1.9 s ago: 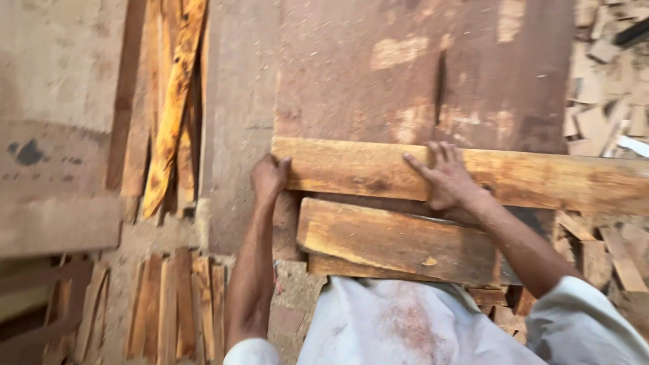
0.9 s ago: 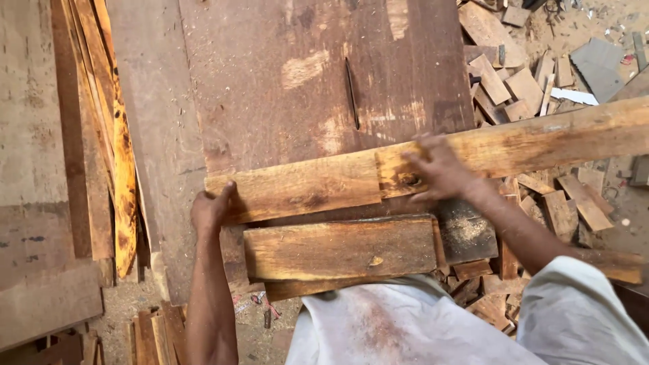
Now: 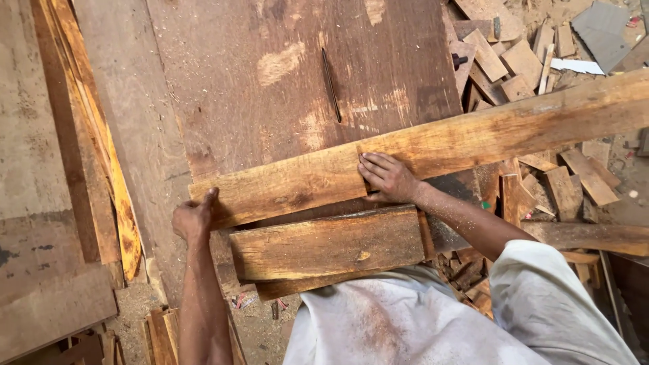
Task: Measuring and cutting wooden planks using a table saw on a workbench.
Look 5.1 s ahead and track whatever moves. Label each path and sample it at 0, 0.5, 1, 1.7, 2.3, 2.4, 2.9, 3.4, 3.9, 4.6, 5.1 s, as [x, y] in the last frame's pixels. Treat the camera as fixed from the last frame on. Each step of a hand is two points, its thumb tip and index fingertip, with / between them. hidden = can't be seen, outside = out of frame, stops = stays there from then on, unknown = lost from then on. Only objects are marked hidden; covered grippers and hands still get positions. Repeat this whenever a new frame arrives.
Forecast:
short tan wooden plank: [279, 186] [271, 176] [264, 171] [259, 191] [308, 333] stops
long wooden plank: [446, 145] [444, 133] [441, 128] [419, 134] [404, 137] [406, 137] [401, 136] [393, 146] [451, 136] [491, 285] [500, 304]
short yellow mottled plank: hidden hidden hidden hidden hidden hidden hidden hidden [233, 191] [233, 165] [220, 148]
left hand: [218, 192]/[204, 211] [209, 183]/[198, 202] [201, 176]/[190, 194] [259, 218]/[269, 165] [304, 192]/[276, 129] [306, 190]/[278, 130] [303, 187]/[274, 126] [298, 184]/[268, 125] [277, 169]/[237, 131] [280, 186]/[258, 124] [272, 171]/[252, 107]
right hand: [366, 200]/[362, 165] [408, 181]/[391, 135] [405, 177]/[387, 130] [404, 175]/[385, 128] [403, 167]/[386, 121] [404, 167]/[387, 121] [401, 166]/[386, 118] [394, 167]/[378, 117] [436, 124]/[450, 79] [490, 269]/[518, 234] [506, 296]/[535, 277]

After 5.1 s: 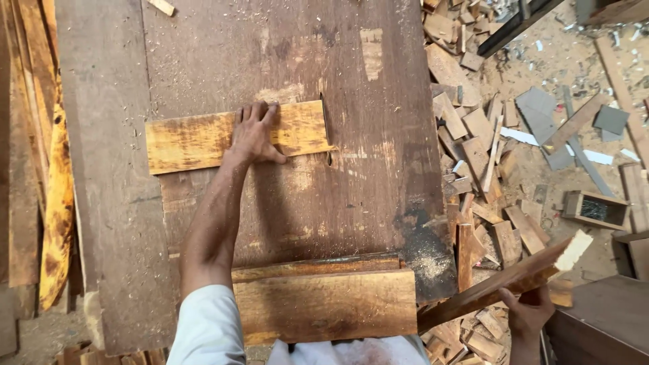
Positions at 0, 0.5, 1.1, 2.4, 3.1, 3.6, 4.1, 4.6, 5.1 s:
short tan wooden plank: [322, 306] [322, 306] [322, 306] [200, 253] [165, 257] stops
long wooden plank: [504, 285] [554, 266] [594, 267] [448, 204] stops
short yellow mottled plank: [238, 137] [228, 177] [310, 252] [204, 251] [312, 279] [341, 242] [340, 229] [336, 213] [330, 174]
stack of short brown planks: [318, 268] [318, 268] [318, 268] [229, 233] [206, 215] stops
left hand: [285, 165]/[274, 104] [268, 192]/[266, 140] [328, 291]/[326, 220] [194, 266]/[184, 254] [300, 307]/[291, 289] [335, 324]/[324, 288] [336, 313]/[322, 275] [334, 300]/[319, 262] [329, 257]/[316, 220]
right hand: [503, 288]/[526, 269] [530, 271]/[605, 282] [588, 267]/[635, 311] [302, 308]/[312, 278] [335, 332]/[337, 308] [371, 325]/[371, 287] [372, 310]/[369, 275] [369, 294]/[366, 260] [361, 254]/[362, 217]

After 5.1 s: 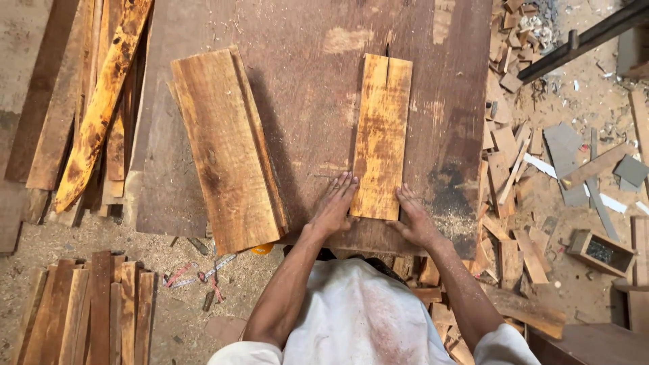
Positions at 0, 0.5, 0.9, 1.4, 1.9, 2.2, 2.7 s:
short yellow mottled plank: [381, 137] [385, 100] [385, 85] [385, 70] [389, 52] [390, 48] [387, 57]
left hand: [355, 218]/[354, 178] [349, 179]/[358, 147] [355, 171]/[358, 130] [354, 153]/[357, 117] [357, 139]/[360, 98] [352, 126]/[363, 91] [354, 125]/[358, 100]
right hand: [387, 223]/[398, 188] [389, 186]/[401, 154] [392, 170]/[401, 138] [392, 154]/[401, 123] [398, 140]/[403, 107] [395, 135]/[404, 102] [395, 143]/[404, 109]

